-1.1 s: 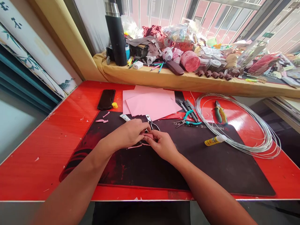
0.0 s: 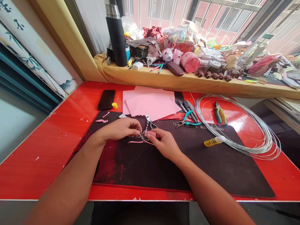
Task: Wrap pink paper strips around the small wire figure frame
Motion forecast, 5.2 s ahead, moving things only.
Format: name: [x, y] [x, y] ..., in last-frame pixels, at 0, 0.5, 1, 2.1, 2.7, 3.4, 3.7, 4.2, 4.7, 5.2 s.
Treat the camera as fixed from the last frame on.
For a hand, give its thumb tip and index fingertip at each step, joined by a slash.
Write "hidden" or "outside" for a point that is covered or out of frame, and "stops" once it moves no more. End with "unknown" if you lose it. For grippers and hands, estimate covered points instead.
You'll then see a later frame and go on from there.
short pink paper strip: [150, 134] [148, 135] [147, 137] [147, 135] [147, 135] [149, 134] [149, 133] [149, 133] [151, 130] [148, 122]
left hand: [140, 133]/[140, 134] [140, 135]/[140, 136] [142, 137]/[145, 137] [141, 136]/[142, 137] [142, 137]/[142, 138] [136, 138]/[139, 138] [135, 136]/[137, 139] [153, 136]/[149, 135] [152, 133]/[147, 134] [148, 123]/[146, 124]
right hand: [147, 135]/[145, 135] [150, 133]/[146, 136] [149, 134]/[149, 142] [151, 134]/[149, 138] [150, 136]/[148, 138] [154, 135]/[152, 138] [153, 134]/[152, 137] [152, 133]/[150, 136] [152, 133]/[150, 136] [157, 128]/[155, 130]

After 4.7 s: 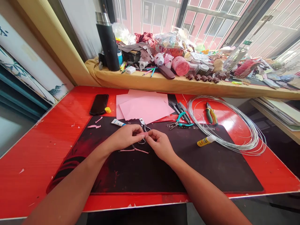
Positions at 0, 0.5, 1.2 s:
short pink paper strip: [144, 134] [141, 126] [136, 122]
left hand: [146, 136]/[141, 138] [141, 127]/[140, 127] [139, 123]/[136, 126]
right hand: [145, 136]/[144, 139] [150, 131]/[148, 133] [145, 138]/[144, 131]

